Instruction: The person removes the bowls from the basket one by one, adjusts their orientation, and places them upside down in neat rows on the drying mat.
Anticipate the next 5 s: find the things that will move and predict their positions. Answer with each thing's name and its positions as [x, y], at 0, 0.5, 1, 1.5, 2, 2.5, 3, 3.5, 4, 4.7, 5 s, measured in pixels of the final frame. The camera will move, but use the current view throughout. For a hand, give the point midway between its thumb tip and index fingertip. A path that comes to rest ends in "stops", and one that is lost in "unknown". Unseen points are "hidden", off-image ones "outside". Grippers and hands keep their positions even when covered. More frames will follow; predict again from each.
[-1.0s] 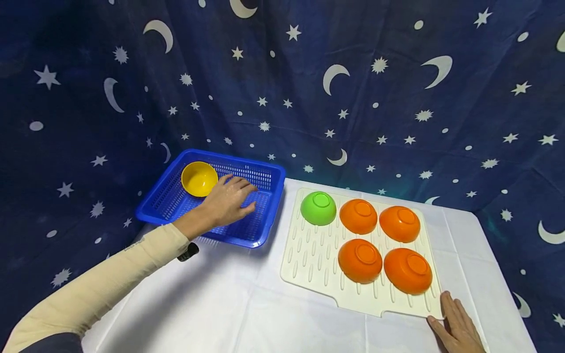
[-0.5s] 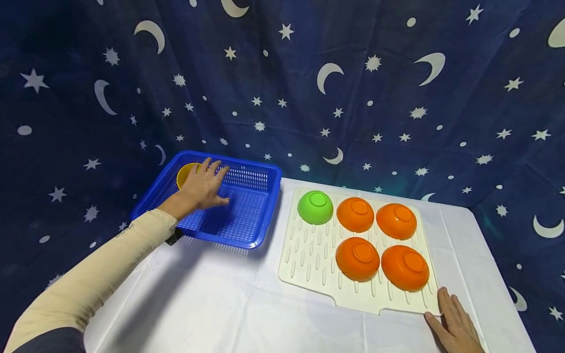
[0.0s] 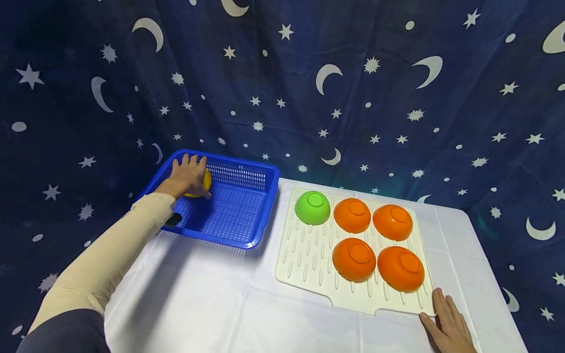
yellow plastic bowl: [195, 181] [196, 180] [197, 180] [204, 176] [210, 177] [214, 180] [220, 183] [229, 189] [243, 200] [265, 217] [278, 228]
left hand: [207, 177] [190, 180] [190, 181] [199, 177] [204, 178] [210, 179] [218, 183] [228, 190] [242, 200] [266, 218] [276, 230]

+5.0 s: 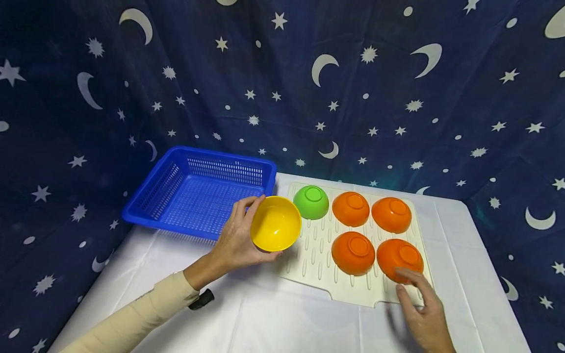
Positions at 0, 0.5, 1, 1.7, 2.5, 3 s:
yellow plastic bowl: [275, 225] [294, 245] [300, 248] [309, 237] [306, 243] [306, 243]
left hand: [274, 227] [292, 247] [299, 255] [298, 259] [295, 279] unknown
right hand: [399, 279] [322, 263] [317, 259] [319, 261] [310, 270] unknown

